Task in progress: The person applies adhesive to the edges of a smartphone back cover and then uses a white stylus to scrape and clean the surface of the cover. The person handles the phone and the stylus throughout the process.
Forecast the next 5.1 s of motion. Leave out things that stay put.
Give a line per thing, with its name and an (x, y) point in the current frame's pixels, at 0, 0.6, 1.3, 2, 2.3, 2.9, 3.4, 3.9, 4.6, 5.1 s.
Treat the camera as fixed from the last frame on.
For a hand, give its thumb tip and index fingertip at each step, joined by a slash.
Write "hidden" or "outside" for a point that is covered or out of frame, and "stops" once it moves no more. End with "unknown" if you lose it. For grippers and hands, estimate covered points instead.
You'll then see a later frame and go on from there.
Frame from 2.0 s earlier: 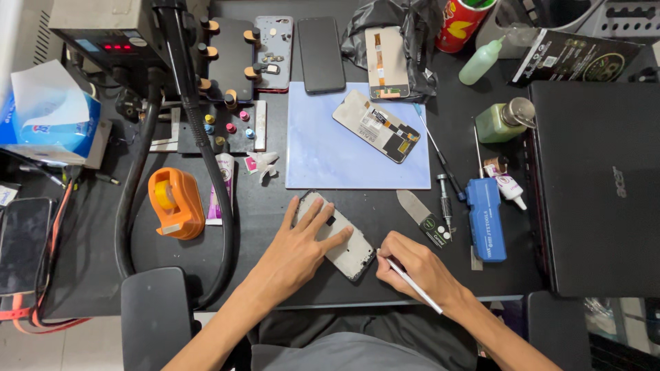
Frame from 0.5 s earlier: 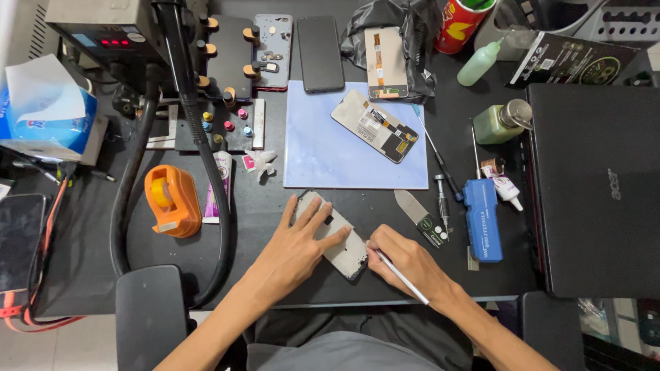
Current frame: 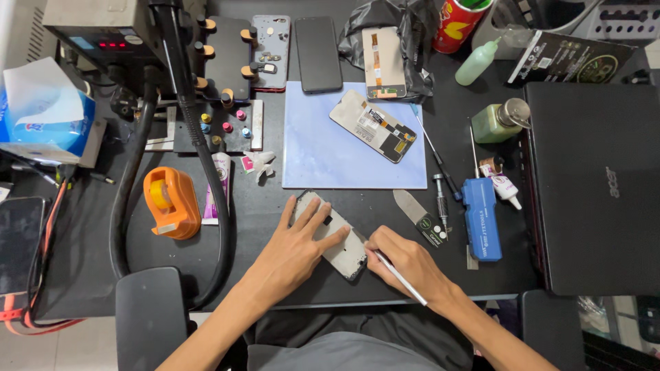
grey phone body with black rim: (330, 235) (332, 236) (337, 226) (342, 238) (339, 232) (335, 229) (336, 229) (336, 228) (345, 234) (342, 232)
white stylus-like scraper: (395, 272) (410, 260) (396, 230) (374, 245) (381, 239) (392, 234) (399, 220) (397, 229) (379, 238) (383, 237)
left hand: (314, 250)/(346, 226) (312, 248)/(345, 228) (328, 247)/(352, 224) (334, 257)/(353, 237) (331, 252)/(353, 233) (325, 246)/(351, 227) (321, 246)/(351, 228) (327, 246)/(350, 228) (337, 255)/(352, 235) (335, 253)/(355, 233)
right hand: (370, 255)/(375, 249) (379, 237)/(379, 230) (360, 228)/(360, 225) (363, 247)/(369, 232) (365, 241)/(374, 233) (371, 233)/(378, 222) (381, 215)/(386, 210) (369, 228)/(367, 216) (365, 242)/(375, 235) (367, 242)/(377, 232)

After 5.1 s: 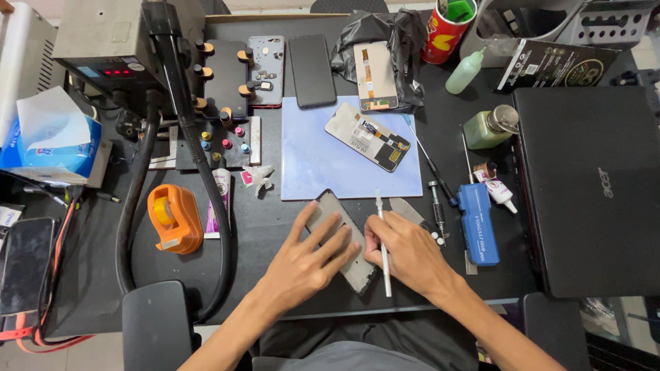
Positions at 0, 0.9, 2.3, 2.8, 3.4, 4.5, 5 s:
white stylus-like scraper: (384, 245) (404, 243) (399, 280) (396, 282) (398, 283) (401, 286) (401, 279)
left hand: (336, 263)/(355, 242) (332, 258)/(352, 240) (320, 263)/(346, 242) stops
right hand: (368, 250)/(377, 240) (385, 235)/(386, 219) (377, 264)/(382, 260) (375, 268)/(380, 259) (375, 266)/(380, 259) (377, 269)/(383, 262) (376, 264)/(379, 256)

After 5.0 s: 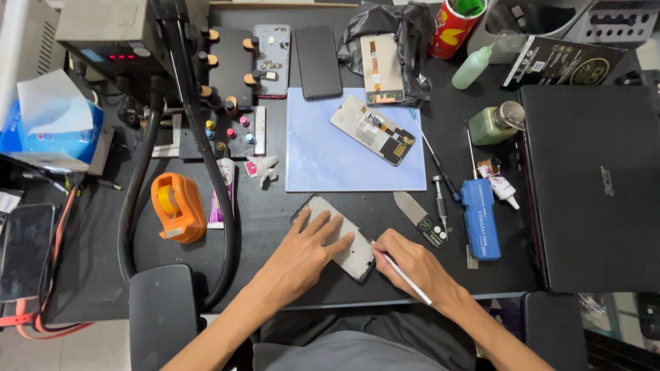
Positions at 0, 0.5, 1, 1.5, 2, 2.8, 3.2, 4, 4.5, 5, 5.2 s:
white stylus-like scraper: (400, 272) (400, 272) (393, 270) (396, 269) (394, 270) (396, 273) (395, 271) (392, 267) (393, 266) (388, 262) (395, 256)
right hand: (375, 257)/(380, 250) (375, 256)/(380, 249) (374, 257)/(381, 250) (375, 257)/(380, 250) (375, 254)/(380, 249) (374, 257)/(381, 250) (374, 257)/(379, 250) (373, 254)/(379, 247) (372, 253)/(380, 246) (367, 247)/(374, 241) (369, 237)/(372, 228)

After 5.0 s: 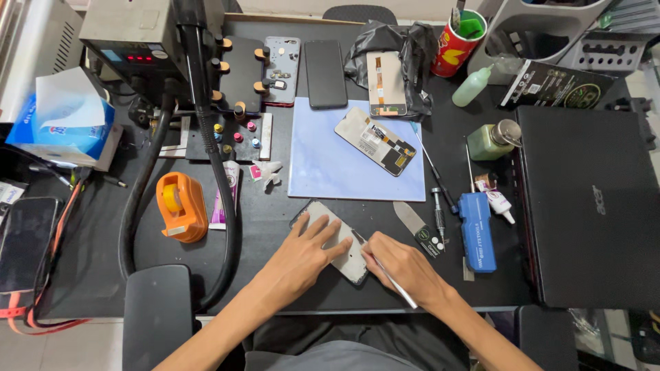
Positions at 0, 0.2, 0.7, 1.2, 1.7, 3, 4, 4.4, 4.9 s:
grey phone body with black rim: (333, 242) (334, 244) (341, 230) (344, 236) (343, 243) (337, 238) (336, 243) stops
white stylus-like scraper: (386, 272) (392, 266) (401, 224) (379, 238) (373, 247) (381, 240) (403, 241) (387, 278) (385, 278)
left hand: (317, 260)/(347, 237) (317, 262)/(348, 241) (332, 254)/(358, 230) (338, 255)/(355, 236) (335, 262)/(355, 247) (327, 258)/(351, 240) (327, 258)/(348, 240) (315, 258)/(348, 241) (314, 258)/(347, 242)
right hand: (365, 256)/(372, 250) (367, 247)/(371, 237) (365, 228)/(362, 222) (364, 233)/(370, 227) (363, 250)/(366, 235) (368, 241)/(375, 232) (388, 223)/(384, 213) (366, 268)/(373, 260) (367, 267)/(373, 260)

